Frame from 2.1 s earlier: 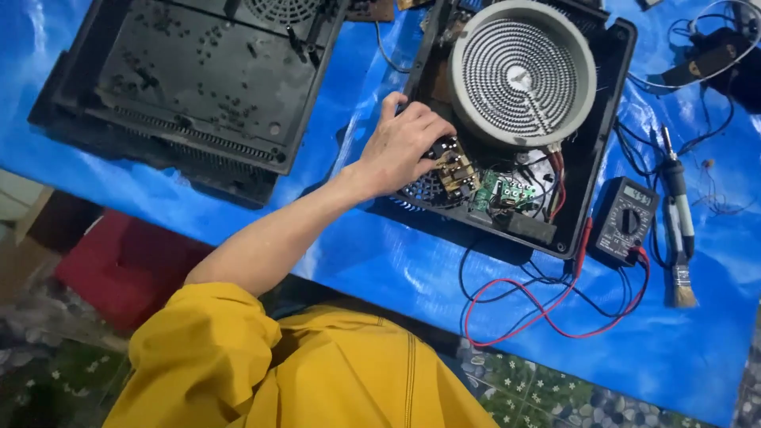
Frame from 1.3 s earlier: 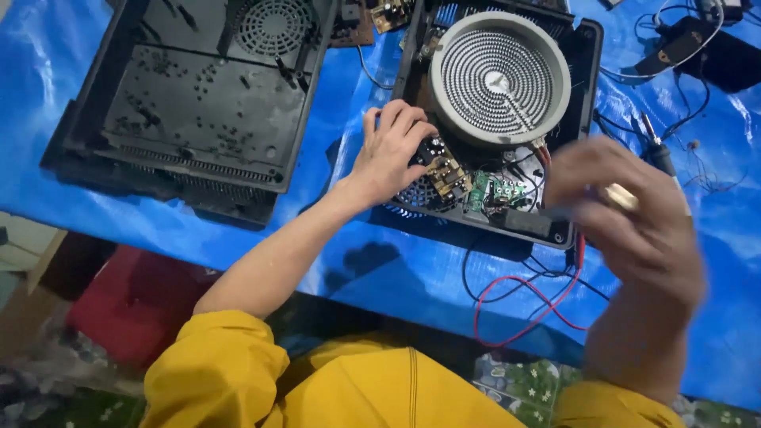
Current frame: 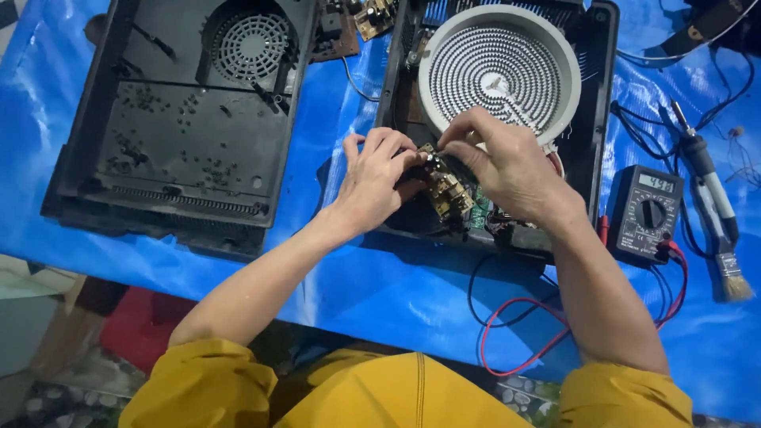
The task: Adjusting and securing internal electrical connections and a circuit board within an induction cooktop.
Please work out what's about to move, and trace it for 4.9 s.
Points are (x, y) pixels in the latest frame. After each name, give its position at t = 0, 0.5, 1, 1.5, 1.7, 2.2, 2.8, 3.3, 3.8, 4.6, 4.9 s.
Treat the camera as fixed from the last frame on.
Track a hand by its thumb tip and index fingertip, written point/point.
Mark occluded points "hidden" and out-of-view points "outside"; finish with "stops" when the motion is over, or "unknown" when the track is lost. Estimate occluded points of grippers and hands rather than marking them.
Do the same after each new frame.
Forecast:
small brass-handled screwdriver: (464, 141) (454, 152) (472, 143) (466, 142) (467, 142) (461, 150) (457, 154) (456, 154) (455, 154) (464, 157) (455, 155)
left hand: (421, 183)/(418, 163) (422, 185)/(419, 164) (420, 184)/(420, 161) (424, 184)/(419, 162) (424, 183)/(419, 161) (423, 187)/(423, 150) stops
right hand: (449, 145)/(446, 137) (432, 158)/(432, 149) (452, 141)/(455, 130) (445, 143)/(449, 135) (445, 141)/(450, 133) (433, 154)/(438, 143) (426, 159)/(432, 148) (428, 154)/(433, 147) (427, 155)/(431, 149) (437, 155)/(442, 146) (430, 156)/(436, 151)

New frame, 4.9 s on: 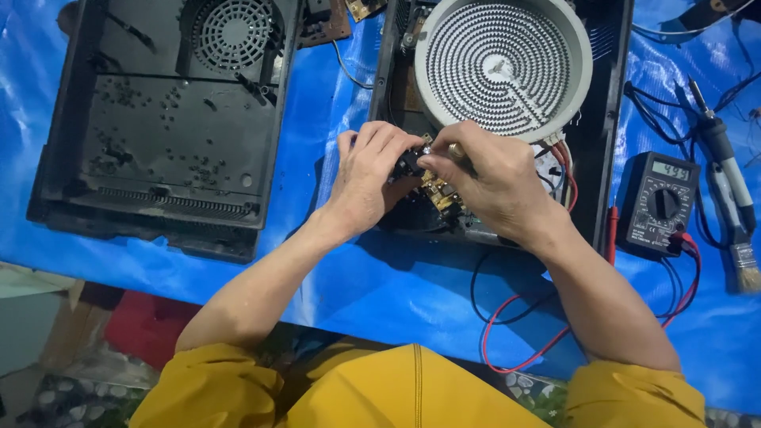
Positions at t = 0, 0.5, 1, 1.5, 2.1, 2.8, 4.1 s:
small brass-handled screwdriver: (454, 150) (470, 142) (454, 157) (472, 147) (464, 143) (436, 170) (460, 137)
right hand: (427, 152)/(434, 146) (435, 142)/(447, 133) (426, 158)/(433, 153) (443, 150)/(450, 144) (436, 147)/(445, 141) (414, 169)/(425, 163) (433, 138)/(445, 133)

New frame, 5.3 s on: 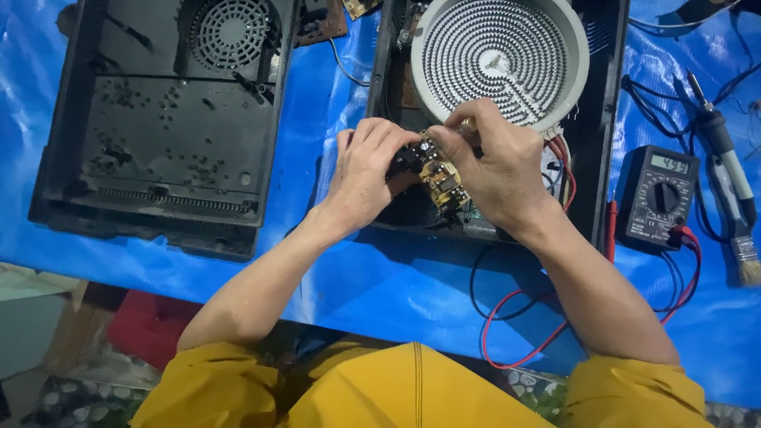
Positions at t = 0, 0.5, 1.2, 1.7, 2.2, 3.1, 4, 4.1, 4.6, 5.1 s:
small brass-handled screwdriver: (461, 131) (462, 130) (463, 131) (460, 132) (463, 129) (449, 148) (458, 140) (457, 140) (461, 130) (467, 131)
right hand: (434, 126)/(451, 122) (444, 118)/(460, 116) (441, 130)/(451, 128) (436, 129)/(448, 128) (452, 112)/(465, 111) (425, 145)/(435, 145) (432, 139)/(445, 136) (429, 139)/(442, 136) (443, 119)/(457, 116) (446, 122)/(461, 118)

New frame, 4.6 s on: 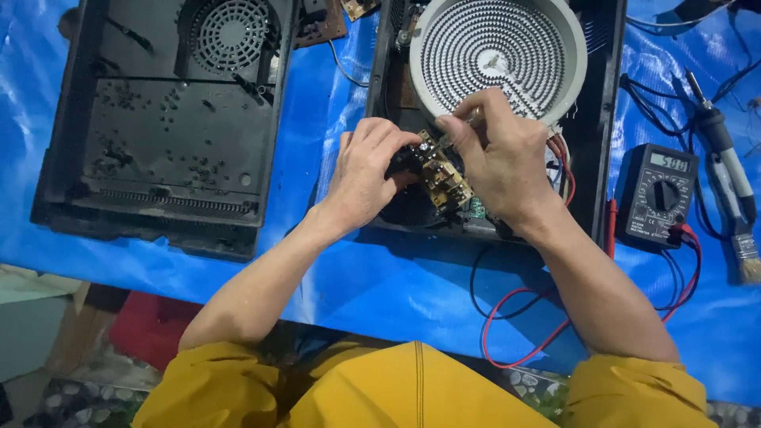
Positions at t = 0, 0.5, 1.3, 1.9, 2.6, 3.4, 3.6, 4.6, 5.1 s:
right hand: (442, 117)/(456, 114) (445, 121)/(460, 116) (448, 118)/(461, 116) (440, 129)/(452, 128) (431, 133)/(444, 125) (452, 118)/(460, 110) (453, 115)/(459, 108) (449, 122)/(458, 118) (450, 119)/(460, 111)

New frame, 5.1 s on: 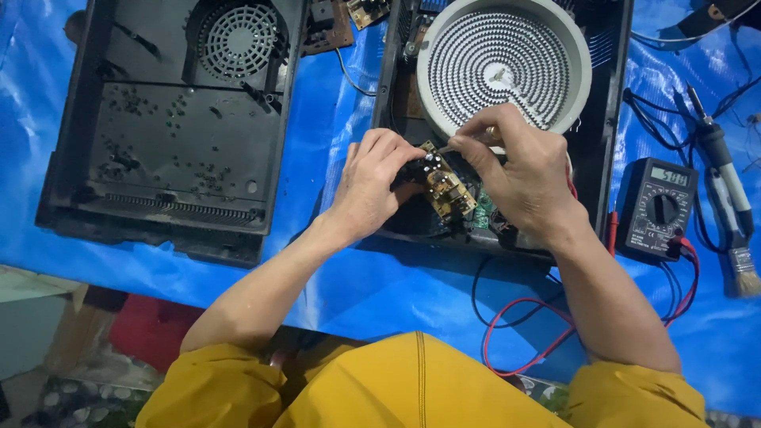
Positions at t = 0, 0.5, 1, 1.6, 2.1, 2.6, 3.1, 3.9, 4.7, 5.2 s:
right hand: (457, 135)/(467, 128) (452, 137)/(461, 132) (444, 140)/(457, 133) (462, 131)/(480, 126) (461, 135)/(475, 131) (447, 145)/(458, 141) (451, 149)/(463, 148) (452, 145)/(463, 144) (451, 146)/(464, 143) (445, 149)/(458, 146)

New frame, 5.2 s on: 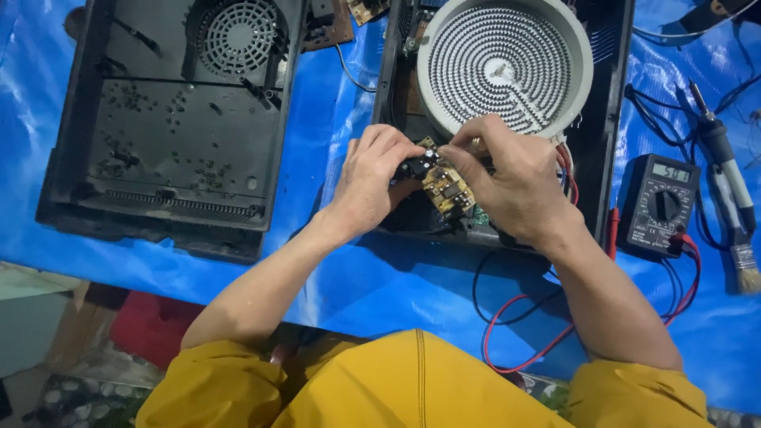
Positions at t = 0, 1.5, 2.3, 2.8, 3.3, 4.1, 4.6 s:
right hand: (445, 144)/(458, 141) (438, 146)/(445, 141) (440, 146)/(449, 140) (438, 153)/(443, 148) (440, 150)/(445, 146) stops

